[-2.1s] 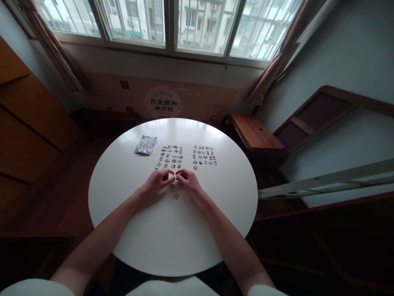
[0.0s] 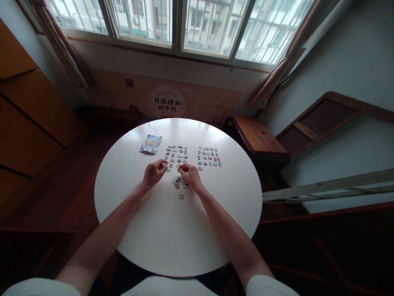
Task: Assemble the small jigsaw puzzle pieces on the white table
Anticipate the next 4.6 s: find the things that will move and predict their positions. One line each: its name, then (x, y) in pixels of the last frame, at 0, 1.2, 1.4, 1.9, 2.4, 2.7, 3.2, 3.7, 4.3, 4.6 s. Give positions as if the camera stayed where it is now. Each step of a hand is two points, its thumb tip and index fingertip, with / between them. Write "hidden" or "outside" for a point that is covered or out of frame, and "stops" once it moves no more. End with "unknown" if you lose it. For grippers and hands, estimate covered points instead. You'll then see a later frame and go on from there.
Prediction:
dark multicoloured jigsaw piece: (179, 180) (178, 180) (178, 180) (180, 178) (180, 175) (181, 174) (180, 175) (202, 166) (206, 168) (206, 168)
left hand: (167, 165)/(168, 165) (173, 170)/(173, 170) (173, 170)/(174, 171) (175, 174)/(177, 173) (179, 178)/(180, 176) (178, 178)/(179, 177) (177, 177)/(179, 176) (177, 176)/(178, 177) (175, 182)/(176, 180) (174, 186)/(175, 184)
right hand: (180, 170)/(178, 169) (179, 182)/(175, 178) (179, 182)/(177, 180) (181, 179)/(180, 178) (182, 175)/(180, 174) (182, 175)/(181, 173) (181, 177)/(180, 174) (203, 166)/(202, 165) (206, 167)/(204, 165) (191, 173)/(188, 172)

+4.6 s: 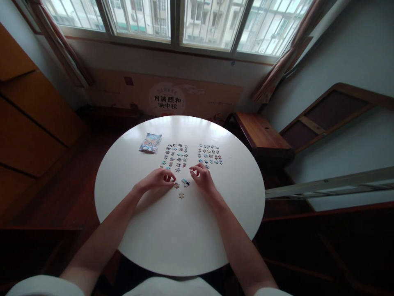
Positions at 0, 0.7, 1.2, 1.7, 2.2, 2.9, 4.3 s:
left hand: (174, 184)/(175, 182) (179, 177)/(177, 180) (179, 178)/(178, 179) (178, 176)/(178, 178) (177, 175)/(177, 177) (177, 176)/(178, 177) (177, 188)/(177, 184)
right hand: (192, 171)/(188, 170) (179, 177)/(179, 178) (182, 174)/(182, 174) (182, 174)/(182, 174) (183, 175)/(182, 176) (183, 176)/(182, 176) (186, 173)/(184, 171)

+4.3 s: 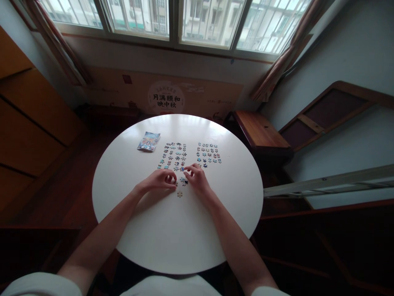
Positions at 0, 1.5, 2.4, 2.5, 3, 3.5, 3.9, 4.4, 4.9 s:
reddish-brown jigsaw piece: (175, 183) (177, 173) (212, 165) stops
tan jigsaw piece: (180, 194) (180, 194) (180, 194) (180, 194) (180, 193) (181, 181) (179, 173) (189, 166) (217, 166)
left hand: (176, 187)/(175, 183) (177, 176)/(176, 168) (177, 175)/(178, 174) (177, 175)/(178, 174) (181, 198)/(182, 192) (181, 182)/(180, 185) (179, 173)/(177, 176) (178, 174)/(180, 175) (178, 176)/(179, 177)
right hand: (185, 172)/(183, 170) (177, 180)/(176, 176) (212, 162)/(212, 164) (212, 164)/(213, 165) (200, 164)/(199, 165) (188, 170)/(186, 171) (180, 175)/(181, 175) (191, 167)/(190, 167) (217, 163)/(217, 163)

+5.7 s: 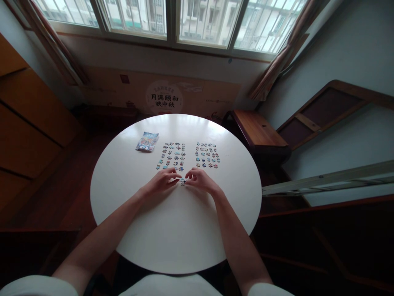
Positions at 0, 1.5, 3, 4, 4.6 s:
dark navy jigsaw piece: (185, 181) (221, 166) stops
pale blue jigsaw piece: (181, 180) (180, 180) (165, 163) (159, 166) (157, 171)
left hand: (178, 181)/(182, 179) (178, 182)/(180, 181) (166, 162)/(165, 159) (160, 166)/(160, 164) (158, 171)/(158, 169)
right hand: (186, 183)/(185, 180) (222, 165)/(221, 163) (187, 172)/(184, 172) stops

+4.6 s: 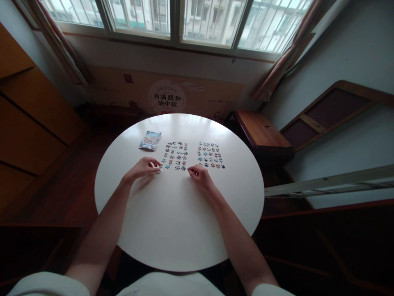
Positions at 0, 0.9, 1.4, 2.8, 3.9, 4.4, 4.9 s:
dark green jigsaw piece: (167, 150) (167, 150) (167, 150) (167, 150) (167, 149) (168, 149) (186, 163)
left hand: (161, 170)/(161, 168) (160, 171)/(156, 174) (159, 173)/(160, 173) (183, 183)/(174, 187) (169, 151)/(164, 151) (168, 152)/(166, 149) (187, 164)/(184, 163)
right hand: (190, 171)/(187, 172) (191, 170)/(188, 171) (191, 170)/(188, 171) (190, 171)/(187, 172) (190, 172)/(187, 172) (190, 171)/(186, 173) (193, 164)/(190, 162)

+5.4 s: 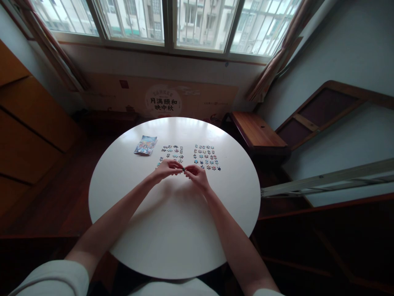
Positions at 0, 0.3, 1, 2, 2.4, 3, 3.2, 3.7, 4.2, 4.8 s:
dark green jigsaw piece: (183, 169) (167, 153) (164, 153) stops
left hand: (184, 172)/(183, 169) (167, 154)/(167, 152) (164, 153)/(163, 153) (178, 185)/(171, 190) stops

